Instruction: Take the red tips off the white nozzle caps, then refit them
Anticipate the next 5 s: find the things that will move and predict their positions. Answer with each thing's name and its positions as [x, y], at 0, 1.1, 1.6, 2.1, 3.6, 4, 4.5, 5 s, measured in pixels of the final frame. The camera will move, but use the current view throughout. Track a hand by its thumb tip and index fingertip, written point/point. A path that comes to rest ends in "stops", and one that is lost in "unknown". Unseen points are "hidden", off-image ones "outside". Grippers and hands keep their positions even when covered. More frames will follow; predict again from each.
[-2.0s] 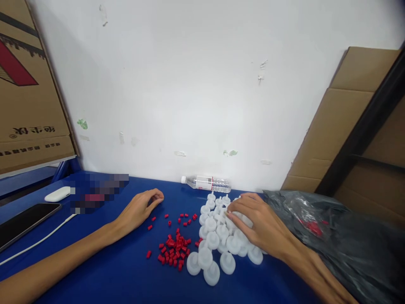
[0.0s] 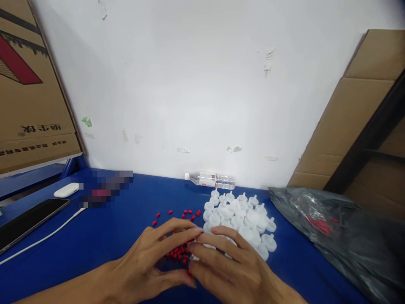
white nozzle cap: hidden hidden [167, 196] [162, 203] hidden [162, 203] stops
white nozzle cap: hidden hidden hidden hidden [234, 215] [217, 236] [200, 253] [198, 255]
left hand: [191, 284]/[197, 234] [194, 284]/[197, 257] [173, 200]/[170, 193] [168, 193]/[161, 200] [170, 202]/[163, 210] [184, 232]/[192, 227] [184, 250]/[195, 250] [187, 254]/[193, 249]
right hand: [198, 262]/[192, 268] [192, 279]/[188, 287] [247, 196]/[242, 193] [247, 202]/[251, 204] [229, 220]/[227, 209] [204, 251]/[202, 233] [197, 262]/[195, 244] [195, 264]/[191, 249]

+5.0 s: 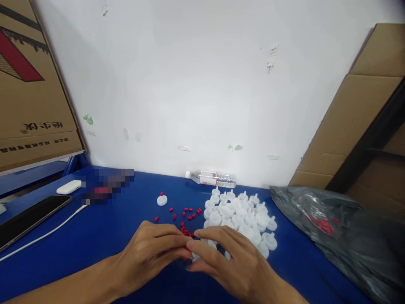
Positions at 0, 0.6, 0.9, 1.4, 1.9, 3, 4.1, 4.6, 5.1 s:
white nozzle cap: [197, 253] [198, 253] [186, 236] [162, 206] [164, 207] hidden [163, 192] stops
white nozzle cap: hidden hidden hidden hidden hidden hidden [202, 236] [197, 245] [195, 253]
small red tip: hidden [186, 252] [179, 230] hidden hidden hidden [163, 186] stops
left hand: [186, 251]/[193, 246] [179, 253]/[189, 256] [174, 233]/[181, 231] [166, 199]/[160, 206] [167, 200]/[162, 208] [171, 211]/[173, 214] [183, 238]/[193, 236] [184, 245]/[196, 241] [177, 251]/[180, 267]
right hand: [195, 261]/[191, 246] [203, 255]/[183, 257] [197, 260]/[192, 233] [237, 198]/[235, 196] [234, 203]/[228, 204] [234, 203]/[228, 197] [209, 243]/[204, 239] [203, 250]/[198, 245] [199, 255]/[195, 258]

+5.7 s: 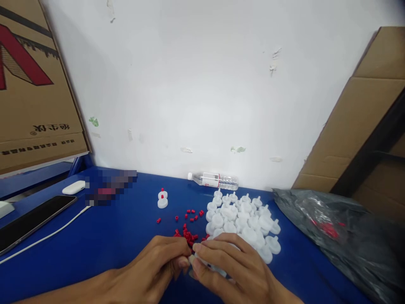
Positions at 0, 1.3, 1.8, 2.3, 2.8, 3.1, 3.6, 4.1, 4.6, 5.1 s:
white nozzle cap: [193, 260] [168, 200] [167, 204] stops
white nozzle cap: hidden hidden hidden hidden [237, 210] [219, 226] [200, 241] [199, 256] [195, 247] [167, 216]
small red tip: hidden hidden hidden hidden [176, 205] [178, 213] [182, 228] [187, 251] [182, 240] [162, 209]
left hand: [182, 259]/[182, 276] [166, 196]/[165, 200] [166, 205]/[154, 215] [171, 205]/[163, 216] [175, 207]/[181, 204] [183, 224]/[190, 218] [187, 242]/[198, 235] [184, 250]/[187, 262] [179, 239]/[185, 237] [170, 205]/[161, 215]
right hand: [200, 260]/[194, 266] [234, 224]/[219, 219] [244, 198]/[238, 196] [239, 203]/[242, 215] [236, 209]/[228, 199] [219, 234]/[204, 223] [208, 251]/[193, 247] [208, 259]/[193, 269] [199, 265]/[195, 259] [246, 205]/[244, 211]

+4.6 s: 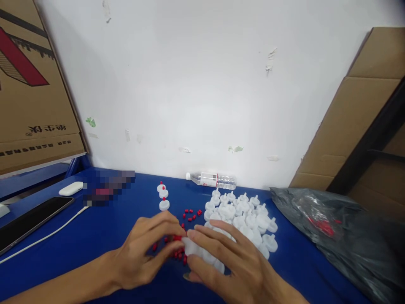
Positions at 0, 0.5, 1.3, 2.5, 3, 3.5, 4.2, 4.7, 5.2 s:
white nozzle cap: [191, 246] [165, 216] [163, 207] hidden hidden hidden [163, 206] stops
white nozzle cap: hidden hidden hidden hidden hidden [248, 206] [218, 238] [203, 257] [195, 249]
small red tip: [179, 239] [160, 209] hidden hidden hidden hidden [163, 200] stops
left hand: [176, 239]/[182, 236] [168, 205]/[159, 215] [175, 219]/[181, 215] [174, 213]/[182, 211] [175, 214]/[183, 212] [177, 216]/[184, 210] [186, 238]/[194, 233] [192, 264]/[201, 256] [187, 250]/[196, 249]
right hand: [196, 264]/[192, 258] [243, 204]/[241, 210] [236, 213]/[240, 224] [238, 209]/[247, 223] [239, 213]/[237, 216] [243, 201]/[243, 205] [209, 250]/[219, 238] [192, 277]/[207, 264] [192, 269]/[199, 260]

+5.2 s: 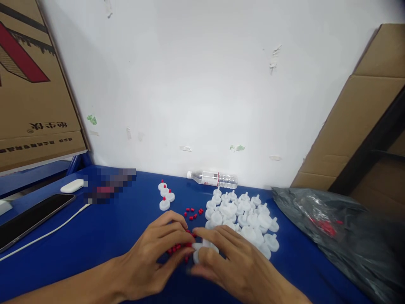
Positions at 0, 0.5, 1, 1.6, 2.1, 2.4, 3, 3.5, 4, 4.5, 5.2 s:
white nozzle cap: [199, 248] [198, 251] [179, 212] [174, 211] [174, 209] [174, 209] [174, 209] [174, 209] [174, 209] [174, 209] [182, 195]
white nozzle cap: hidden hidden hidden hidden [246, 203] [236, 205] [206, 238] [201, 248] [165, 216] hidden hidden
small red tip: hidden [188, 246] [170, 204] [171, 204] [173, 204] [173, 204] [173, 204] [173, 204] [173, 204] [173, 204] [188, 200]
left hand: [189, 248]/[198, 248] [188, 249]/[196, 254] [174, 206]/[177, 211] [177, 209]/[182, 208] [180, 216]/[187, 217] [180, 215]/[182, 217] [189, 237]/[197, 235] [183, 240]/[195, 246] [165, 210]/[164, 218] [168, 210]/[169, 213] [170, 212]/[187, 206]
right hand: [195, 268]/[201, 259] [203, 252]/[198, 262] [238, 203]/[234, 204] [236, 208]/[228, 211] [239, 201]/[239, 195] [235, 211]/[226, 195] [209, 247]/[199, 238] [210, 253]/[196, 257] [238, 206]/[231, 205] [245, 203]/[240, 204] [244, 197]/[238, 195]

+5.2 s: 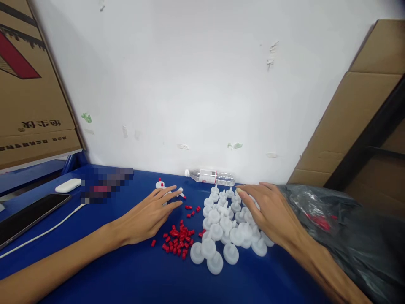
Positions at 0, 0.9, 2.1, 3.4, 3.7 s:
white nozzle cap: [178, 193] [174, 204] stops
white nozzle cap: hidden hidden [235, 204] [201, 233] [200, 235]
small red tip: [185, 198] [176, 196] stops
left hand: [167, 210]/[184, 204] [171, 206]/[173, 205] [176, 215]/[191, 207] [182, 233]/[195, 231] [181, 234]/[195, 233]
right hand: [240, 194]/[235, 192] [240, 196]/[232, 197] [229, 207]/[230, 196] [204, 245]/[200, 236] [207, 243]/[198, 244]

